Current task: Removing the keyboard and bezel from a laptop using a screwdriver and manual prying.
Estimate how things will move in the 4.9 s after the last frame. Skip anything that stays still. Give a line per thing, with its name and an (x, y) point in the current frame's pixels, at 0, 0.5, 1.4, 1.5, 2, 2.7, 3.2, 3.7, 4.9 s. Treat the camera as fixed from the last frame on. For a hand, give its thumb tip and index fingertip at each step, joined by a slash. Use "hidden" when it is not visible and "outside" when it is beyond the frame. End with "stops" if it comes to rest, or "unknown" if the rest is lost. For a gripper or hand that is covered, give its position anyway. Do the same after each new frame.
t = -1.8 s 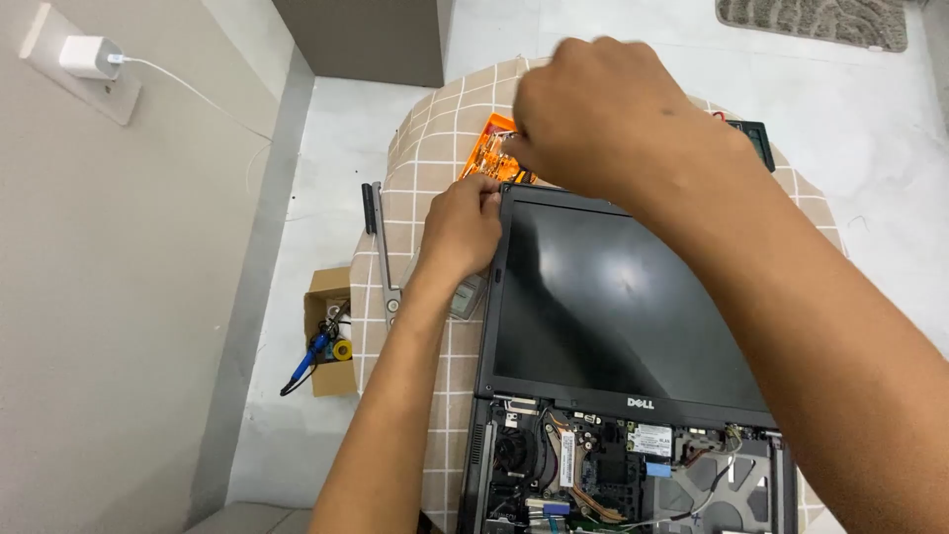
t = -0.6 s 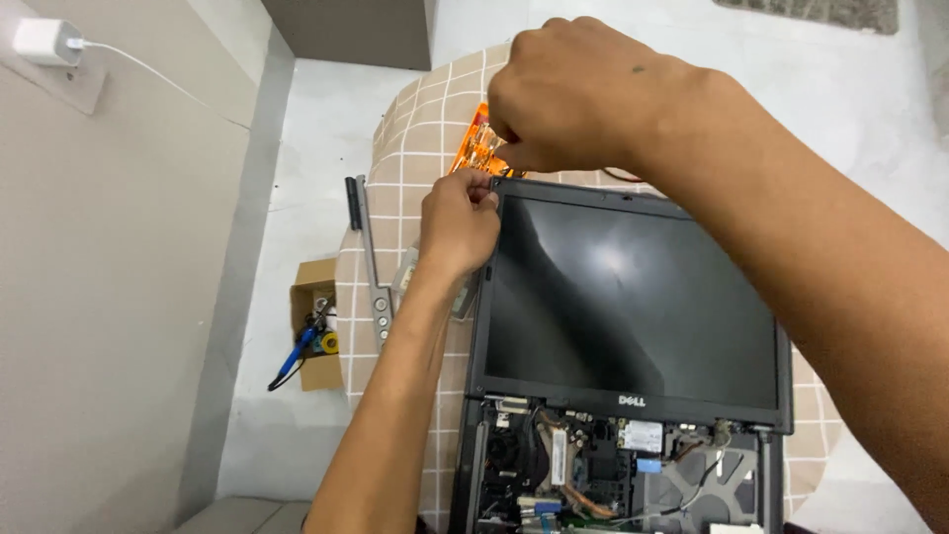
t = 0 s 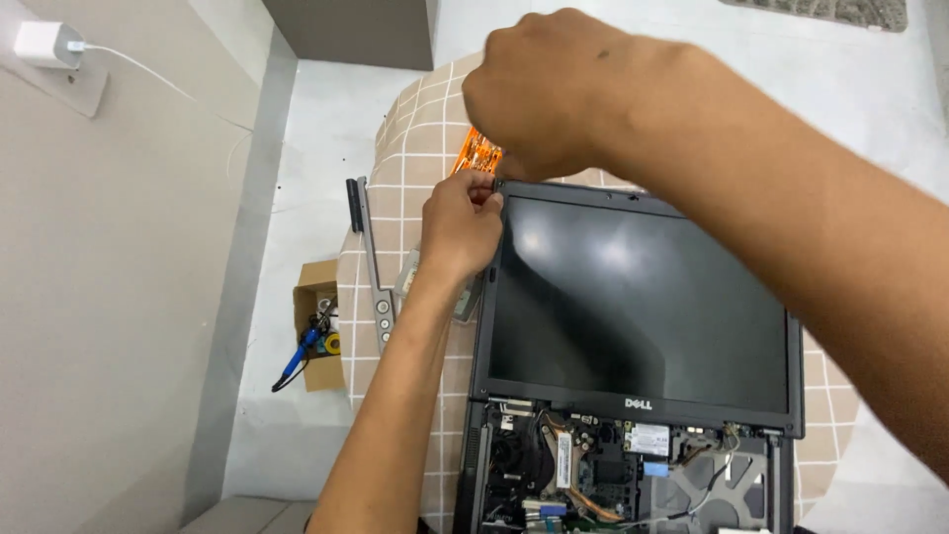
left hand: (491, 204)/(497, 192) (492, 197)/(495, 182) (518, 191)/(524, 164) (511, 185)/(517, 156) (510, 193)/(521, 171) (504, 198)/(508, 175) (504, 198)/(508, 173) (502, 196)/(506, 171) (504, 194)/(506, 161)
right hand: (532, 151)/(544, 127) (532, 137)/(571, 105) (505, 157)/(514, 147) (526, 163)/(528, 143) (529, 164)/(555, 173) (571, 137)/(596, 150) (565, 133)/(525, 139) (562, 121)/(560, 141) (627, 153)/(628, 129)

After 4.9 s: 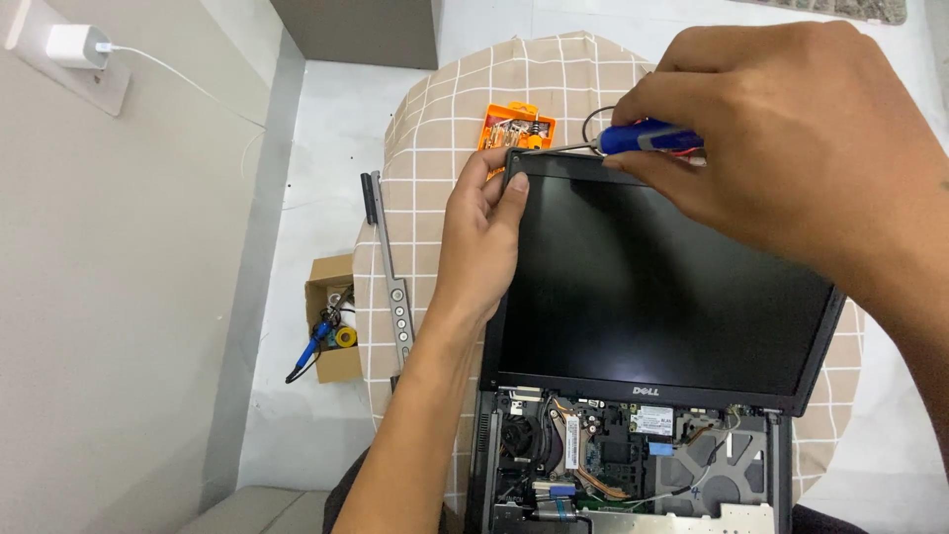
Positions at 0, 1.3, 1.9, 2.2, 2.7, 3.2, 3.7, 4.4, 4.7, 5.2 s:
blue-handled screwdriver: (623, 141) hidden hidden hidden hidden hidden (574, 155) (577, 153) hidden hidden
right hand: (646, 142)/(648, 118) (581, 112)/(605, 108) (544, 145)/(561, 134) (551, 156)/(563, 161) (549, 168)/(576, 192) (608, 140)/(619, 137) (582, 145)/(632, 137) (588, 127)/(645, 146) (556, 145)/(572, 119) (540, 164)/(538, 149)

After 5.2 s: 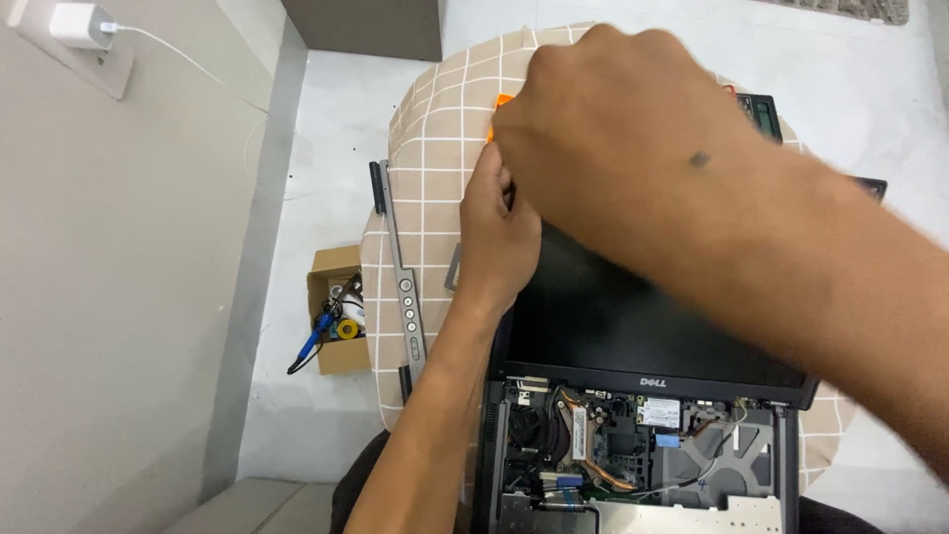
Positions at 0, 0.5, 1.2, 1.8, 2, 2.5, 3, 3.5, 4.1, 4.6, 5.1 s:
black Dell laptop: (651, 389) (646, 388) (652, 386) (643, 397) (638, 401) (621, 396) (609, 383) (713, 405) (688, 395) stops
blue-handled screwdriver: hidden hidden hidden (882, 242) (856, 254) (920, 250) (940, 300) (947, 401) (939, 387) stops
left hand: (540, 169)/(542, 144) (533, 174)/(537, 144) (529, 166)/(533, 133) (516, 160)/(522, 161) (516, 165)/(517, 164) (510, 183)/(501, 172) (513, 205)/(496, 173) (873, 420)/(889, 372) (866, 394)/(860, 384) (862, 391)/(863, 381) (859, 390)/(867, 384)
right hand: (560, 147)/(558, 133) (600, 153)/(617, 156) (636, 120)/(599, 127) (864, 243)/(875, 232) (847, 272)/(857, 243) (930, 268)/outside (948, 320)/outside (908, 378)/outside (891, 365)/(946, 375) stops

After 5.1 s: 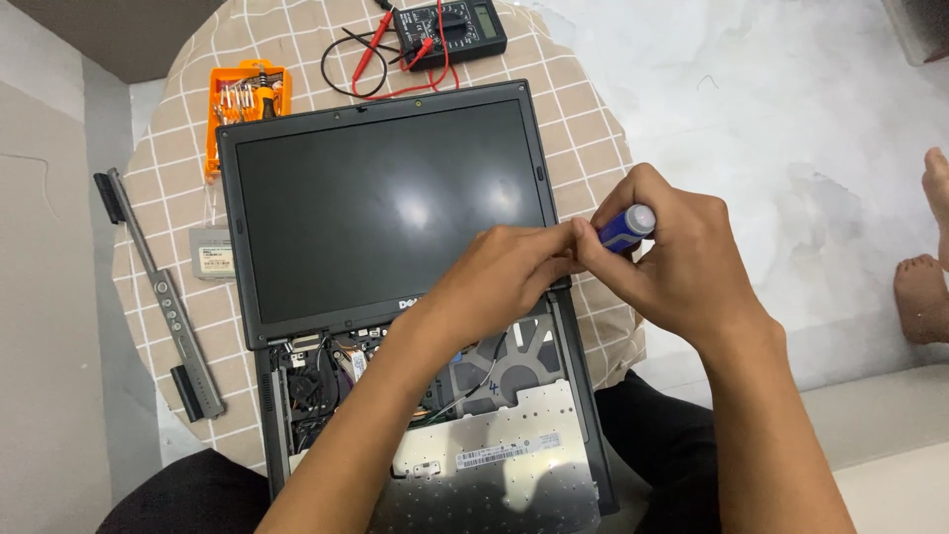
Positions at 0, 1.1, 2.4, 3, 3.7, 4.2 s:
blue-handled screwdriver: (609, 237) (588, 257) (575, 266) (582, 271) (601, 267) (633, 254)
left hand: (569, 264)/(581, 257) (583, 303)/(584, 214) (603, 297)/(592, 206) (589, 304)/(590, 201) (554, 304)/(554, 220) (538, 273)/(541, 272)
right hand: (573, 231)/(607, 224) (590, 287)/(590, 225) (604, 290)/(586, 234) (581, 304)/(593, 249) (627, 283)/(611, 247) (672, 265)/(669, 229)

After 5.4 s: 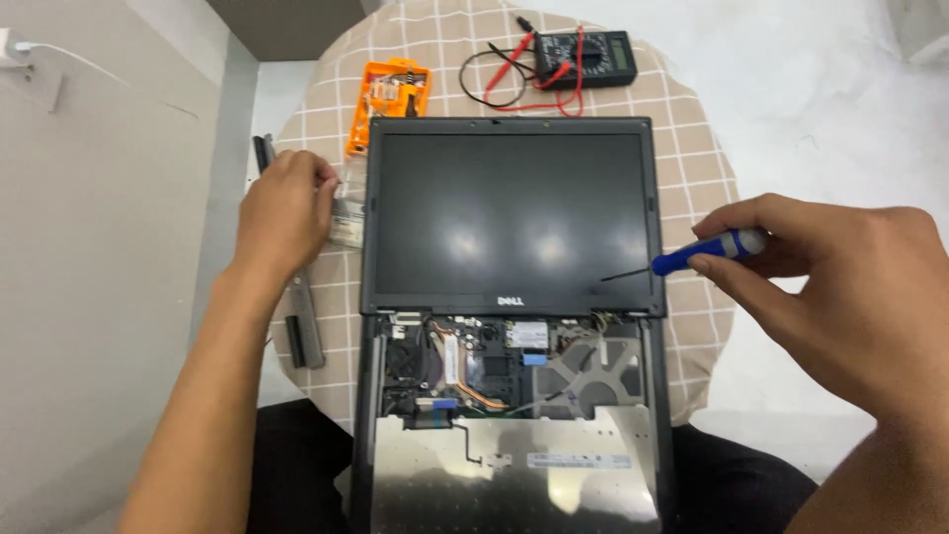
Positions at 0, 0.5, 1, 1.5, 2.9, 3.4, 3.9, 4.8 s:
black Dell laptop: (510, 310) (510, 310) (510, 310) (510, 310) (520, 320) (519, 325) (560, 337) (531, 319)
blue-handled screwdriver: (678, 261) (665, 252) (721, 202) (787, 112) hidden hidden hidden (856, 211)
left hand: (327, 185)/(321, 181) (350, 187)/(350, 192) (392, 168)/(388, 156) (636, 120)/(631, 123) (638, 130)/(638, 124) (597, 125)/(580, 130) (573, 45)/(554, 55) (290, 188)/(303, 214)
right hand: (718, 272)/(717, 233) (702, 263)/(705, 226) (759, 217)/(783, 152) (823, 91)/(860, 80) unknown

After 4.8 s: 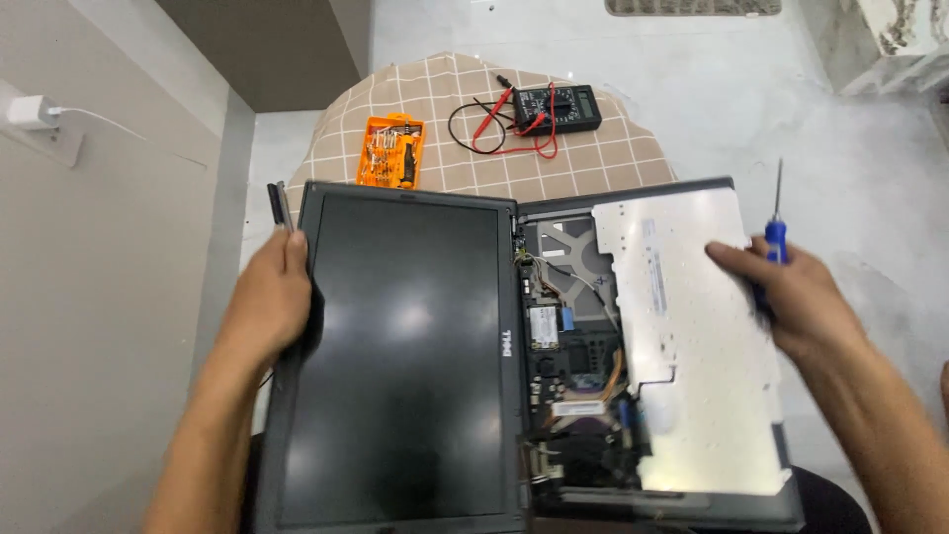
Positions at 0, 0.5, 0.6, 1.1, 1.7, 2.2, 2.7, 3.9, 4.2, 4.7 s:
black Dell laptop: (515, 344) (540, 321) (547, 322) (549, 323) (555, 329) stops
blue-handled screwdriver: (776, 237) (695, 147) (694, 147) (690, 156) (691, 163) (694, 163) (691, 162) (677, 157) (517, 209) (516, 211)
left hand: (293, 240)/(303, 262) (318, 337)/(345, 353) (327, 342)/(351, 357) (344, 348)/(362, 366) (329, 339)/(358, 368) (332, 341)/(356, 363) (342, 345)/(357, 357) (438, 256)/(425, 255) (479, 215)/(467, 232) (478, 216)/(472, 238)
right hand: (717, 254)/(739, 259) (651, 182)/(687, 172) (648, 182)/(685, 173) (638, 186)/(674, 186) (631, 192)/(669, 191) (632, 195)/(674, 194) (626, 192)/(669, 190) (617, 182)/(659, 169) (505, 233)/(511, 205) (496, 235)/(514, 224)

